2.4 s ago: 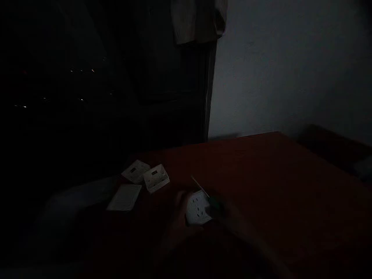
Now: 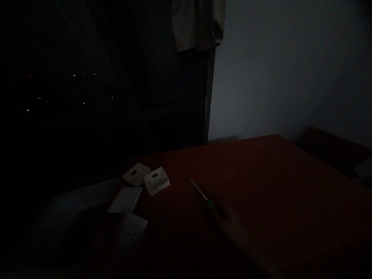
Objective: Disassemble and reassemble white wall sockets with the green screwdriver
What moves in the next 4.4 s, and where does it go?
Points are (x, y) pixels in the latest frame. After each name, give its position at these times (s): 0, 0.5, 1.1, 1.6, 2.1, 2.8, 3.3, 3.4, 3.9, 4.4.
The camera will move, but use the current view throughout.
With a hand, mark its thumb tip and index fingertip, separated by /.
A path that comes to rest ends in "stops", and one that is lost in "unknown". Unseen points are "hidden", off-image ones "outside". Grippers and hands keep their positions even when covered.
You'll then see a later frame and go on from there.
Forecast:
green-handled screwdriver: (208, 201) (179, 191) (168, 187) stops
right hand: (210, 208)/(206, 209) (178, 186)/(178, 186) (176, 190)/(174, 190) (207, 188)/(203, 193) (205, 190)/(202, 195) stops

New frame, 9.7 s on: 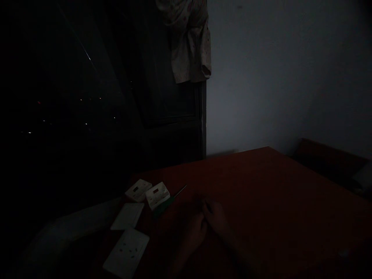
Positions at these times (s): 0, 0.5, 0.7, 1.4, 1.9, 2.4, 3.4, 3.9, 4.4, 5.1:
green-handled screwdriver: (169, 201) (169, 201) (169, 201) (169, 201) (169, 201) (169, 201) (173, 201) (182, 203) (209, 196) (221, 201)
left hand: (204, 221)/(209, 219) (204, 221)/(210, 219) (203, 222)/(209, 219) (204, 220)/(210, 216) (204, 221)/(209, 218) (201, 219)/(207, 219) (170, 209)/(169, 202) (179, 212)/(179, 208) (205, 217)/(206, 206) (159, 203)/(163, 200)
right hand: (204, 204)/(201, 211) (204, 204)/(201, 211) (204, 204)/(201, 210) (204, 204)/(201, 211) (204, 204)/(200, 210) (203, 204)/(199, 210) (203, 205)/(198, 209) (203, 203)/(199, 208) (210, 200)/(205, 207) (221, 204)/(218, 214)

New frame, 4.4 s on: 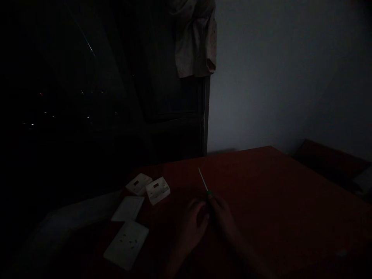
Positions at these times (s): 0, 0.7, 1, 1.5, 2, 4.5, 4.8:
green-handled screwdriver: (209, 192) (220, 197) (220, 197) (219, 198) (222, 197) (224, 196) (225, 195)
white five-hole wall socket: (127, 244) (127, 244) (127, 244) (127, 244) (127, 244) (162, 239) (190, 229)
white square socket cover frame: (127, 244) (127, 244) (127, 244) (127, 244) (127, 244) (161, 239) (190, 230)
white socket mounting box: (158, 190) (160, 188) (173, 190) (194, 201) (202, 203) (209, 204) (209, 204)
left hand: (204, 212)/(206, 202) (158, 197)/(163, 194) (171, 200)/(175, 197) (190, 213)/(194, 195) (198, 218)/(198, 192) (161, 245)/(158, 234) (186, 244)/(186, 215)
right hand: (209, 196)/(205, 203) (220, 200)/(217, 209) (220, 200)/(217, 208) (219, 201)/(217, 208) (219, 203)/(218, 203) (222, 205)/(221, 197) (224, 202)/(224, 196)

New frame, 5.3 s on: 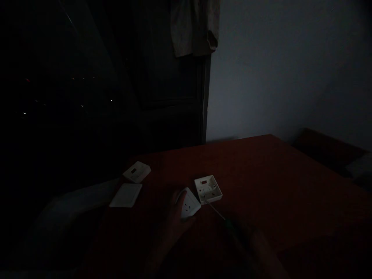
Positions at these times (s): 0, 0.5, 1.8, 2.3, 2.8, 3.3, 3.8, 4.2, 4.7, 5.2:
green-handled screwdriver: (226, 221) (224, 234) (217, 229) (232, 208) (238, 203) (234, 203) (232, 198) (222, 183) (219, 190) (220, 189)
white five-hole wall socket: (188, 205) (189, 204) (190, 205) (191, 211) (191, 211) (191, 211) (191, 206) (188, 200) (206, 195) (205, 193)
white square socket cover frame: (188, 205) (189, 204) (191, 204) (192, 187) (210, 187) (182, 180) stops
left hand: (189, 217)/(187, 192) (189, 215)/(188, 191) (191, 217)/(191, 192) (194, 198)/(191, 175) (210, 200)/(210, 175) (185, 186)/(185, 171) (193, 220)/(192, 192) (189, 211)/(187, 188) (206, 209)/(207, 184) (206, 207)/(207, 184)
right hand: (231, 233)/(224, 214) (231, 248)/(221, 224) (217, 226)/(208, 218) (233, 211)/(228, 207) (238, 206)/(233, 203) (236, 207)/(231, 204) (234, 201)/(230, 198) (221, 189)/(218, 185) (218, 196)/(214, 196) (218, 194)/(214, 195)

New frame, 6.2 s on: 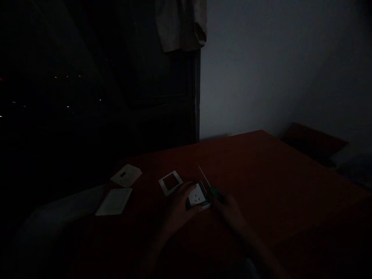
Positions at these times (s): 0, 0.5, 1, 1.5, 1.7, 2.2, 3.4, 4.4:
left hand: (196, 207)/(198, 186) (176, 206)/(179, 192) (146, 219)/(155, 215) (153, 214)/(164, 211) (161, 210)/(169, 208) (197, 190)/(201, 189) (203, 191)/(203, 193) (201, 189)/(203, 193)

